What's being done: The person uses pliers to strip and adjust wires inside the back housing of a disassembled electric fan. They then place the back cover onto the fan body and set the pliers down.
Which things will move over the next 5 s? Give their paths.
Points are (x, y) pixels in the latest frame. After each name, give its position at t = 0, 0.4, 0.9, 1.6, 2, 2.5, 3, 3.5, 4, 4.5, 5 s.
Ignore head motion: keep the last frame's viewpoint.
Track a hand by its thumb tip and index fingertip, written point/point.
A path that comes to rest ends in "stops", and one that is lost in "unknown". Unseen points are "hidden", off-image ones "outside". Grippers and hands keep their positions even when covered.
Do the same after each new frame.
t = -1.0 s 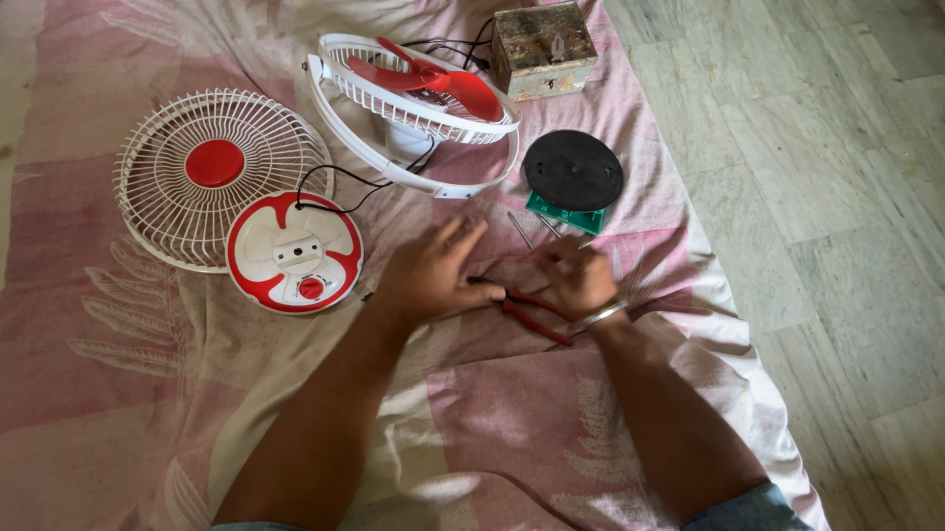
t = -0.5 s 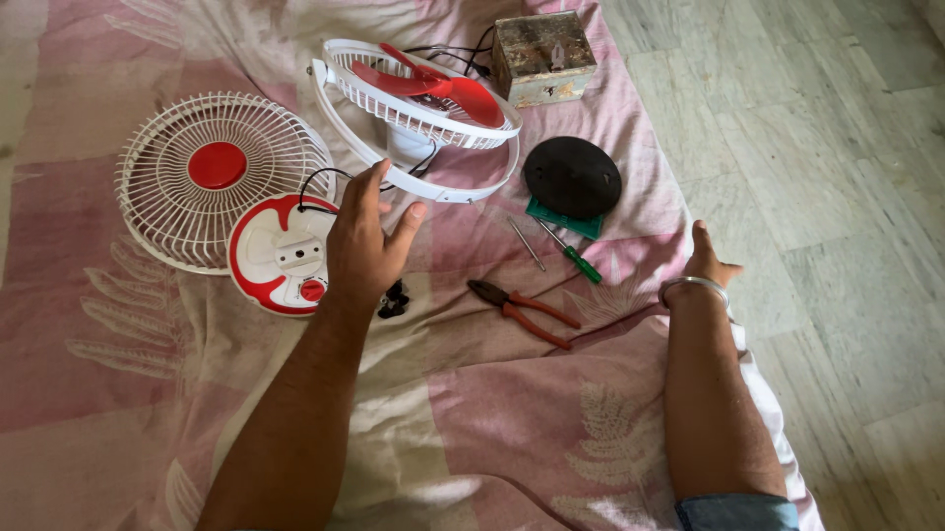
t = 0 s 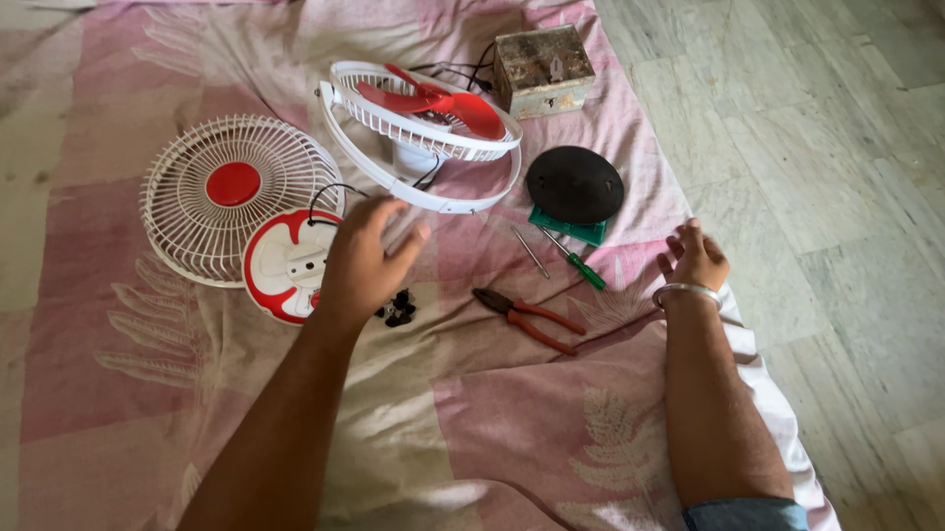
white fan body with red blades: (422, 133) (422, 133) (422, 133) (422, 133) (415, 154) (406, 156) (403, 155) (411, 154) (407, 156) (419, 154) (421, 153)
left hand: (427, 234)/(402, 204) (418, 302)/(390, 267) (347, 238)/(289, 199) (368, 240)/(324, 201) (369, 233)/(326, 198) (384, 239)/(364, 218) (410, 242)/(379, 208) (424, 236)/(397, 208) (414, 242)/(419, 219) (391, 233)/(392, 223) (380, 229)/(377, 219)
right hand: (707, 220)/(682, 233) (592, 235)/(599, 229) (561, 260)/(568, 247) (437, 228)/(445, 186) (421, 242)/(434, 229) (412, 239)/(423, 215) (438, 255)/(434, 212) (446, 243)/(442, 224) (450, 225)/(443, 213) (432, 293)/(426, 276) (434, 235)/(428, 227)

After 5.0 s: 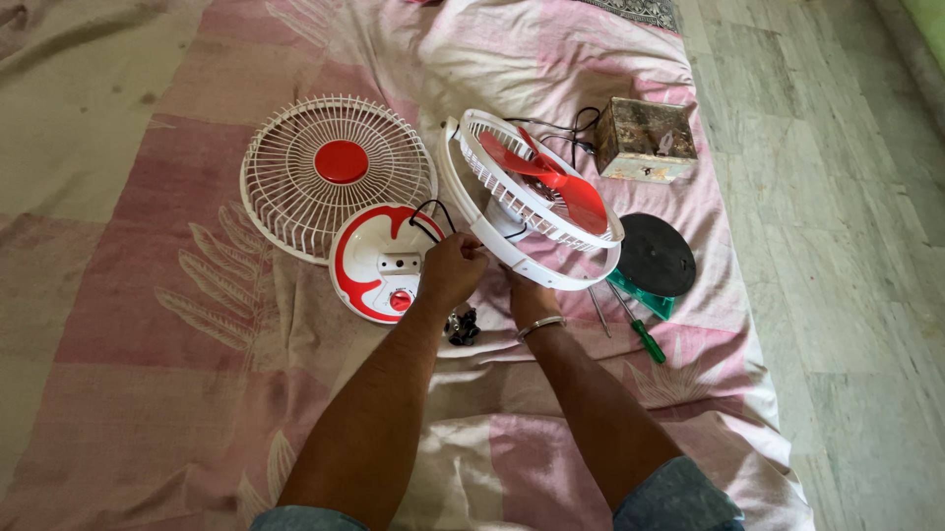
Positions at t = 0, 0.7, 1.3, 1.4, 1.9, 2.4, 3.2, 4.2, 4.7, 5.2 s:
white fan body with red blades: (532, 195) (528, 194) (528, 194) (530, 194) (527, 197) (536, 196) (530, 197) (580, 271) (548, 267) (548, 267)
round red and white fan cover with knob: (388, 263) (388, 263) (388, 263) (388, 263) (388, 263) (387, 268) (397, 249) (518, 235) (562, 265) (554, 288)
left hand: (479, 257)/(474, 246) (484, 253)/(475, 245) (477, 250)/(472, 241) (473, 247)/(469, 238) (455, 225)/(441, 208) (404, 249)/(341, 216) (396, 188)/(394, 215) (439, 185)/(469, 179) (492, 216)/(516, 211) (520, 239)/(531, 248)
right hand: (514, 272)/(507, 263) (485, 293)/(482, 287) (475, 308)/(471, 299) (482, 306)/(478, 296) (529, 279)/(544, 268) (569, 258)/(590, 235) (568, 253)/(591, 240) (626, 285)/(624, 298) (592, 342)/(594, 342) (595, 383)/(606, 366)

